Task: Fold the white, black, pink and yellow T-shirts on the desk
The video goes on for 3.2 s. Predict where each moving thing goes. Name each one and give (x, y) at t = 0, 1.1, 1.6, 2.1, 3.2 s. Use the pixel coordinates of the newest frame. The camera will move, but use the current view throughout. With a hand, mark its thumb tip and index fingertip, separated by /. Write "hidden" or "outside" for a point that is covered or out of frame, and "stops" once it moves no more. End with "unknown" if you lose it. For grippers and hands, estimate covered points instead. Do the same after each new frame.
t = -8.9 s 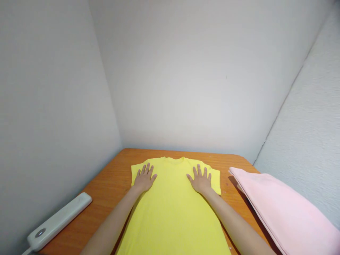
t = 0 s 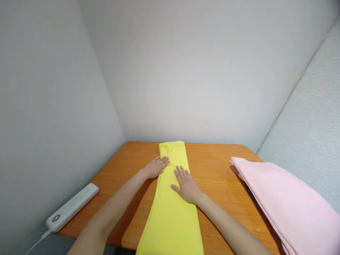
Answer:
yellow T-shirt: (171, 198) hidden (178, 194) (182, 198) (303, 215)

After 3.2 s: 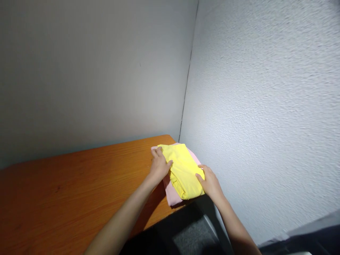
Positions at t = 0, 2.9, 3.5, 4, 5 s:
yellow T-shirt: (183, 170) outside outside outside outside
stack of folded pink, black and white T-shirts: (173, 193) outside outside outside outside
black T-shirt with heart logo: hidden (9, 128) (19, 160) (50, 202) (77, 204)
left hand: (169, 160)/(163, 148) outside unknown
right hand: (200, 174)/(199, 167) outside outside (59, 163)/(59, 169) (91, 168)/(100, 172)

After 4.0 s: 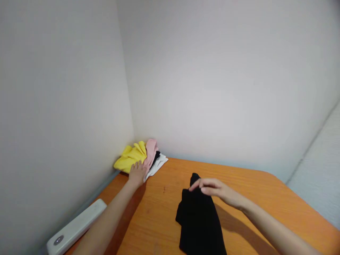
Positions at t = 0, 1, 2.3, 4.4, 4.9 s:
yellow T-shirt: (131, 157) (131, 157) hidden (141, 163) (141, 163)
black T-shirt with heart logo: (201, 220) (215, 236) (233, 181) hidden (224, 234)
left hand: (146, 174)/(149, 169) (204, 220)/(204, 213) unknown
right hand: (204, 178)/(197, 182) (221, 194)/(226, 202) (229, 138)/(227, 142) unknown

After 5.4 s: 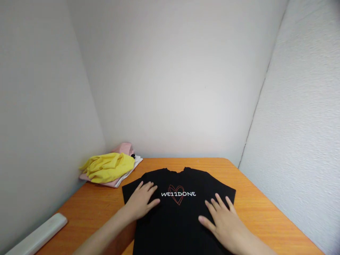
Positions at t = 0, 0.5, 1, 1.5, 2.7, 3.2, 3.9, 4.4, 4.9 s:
black T-shirt with heart logo: (178, 212) (178, 212) (181, 206) (182, 205) (186, 208) (178, 210) stops
left hand: (159, 197)/(159, 185) (172, 182)/(168, 173) (198, 195)/(194, 182) (194, 192)/(191, 182) (150, 170)/(147, 171) (148, 166)/(147, 167) (216, 189)/(210, 176) (170, 181)/(167, 172) (165, 186)/(165, 175)
right hand: (199, 213)/(204, 197) (190, 178)/(198, 173) (185, 164)/(188, 166) (174, 162)/(177, 163) (136, 217)/(142, 196) (146, 211)/(148, 191) (221, 177)/(223, 178) (204, 184)/(209, 173) (192, 196)/(198, 178)

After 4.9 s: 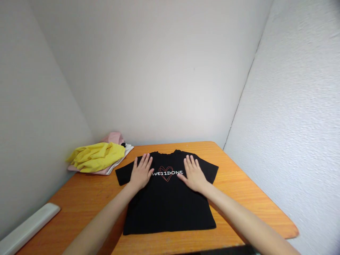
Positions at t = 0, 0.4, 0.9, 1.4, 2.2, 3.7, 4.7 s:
black T-shirt with heart logo: (168, 191) (168, 191) (167, 189) (181, 190) (169, 194) (164, 195) (163, 185)
left hand: (154, 171)/(153, 161) (163, 200)/(163, 185) (212, 210)/(211, 205) (220, 217)/(221, 207) (151, 221)/(153, 220) (148, 170)/(143, 163) (152, 154)/(147, 154)
right hand: (178, 177)/(184, 161) (177, 207)/(182, 185) (195, 153)/(197, 156) (203, 149)/(204, 150) (152, 155)/(152, 152) (147, 181)/(155, 165) (171, 150)/(172, 150)

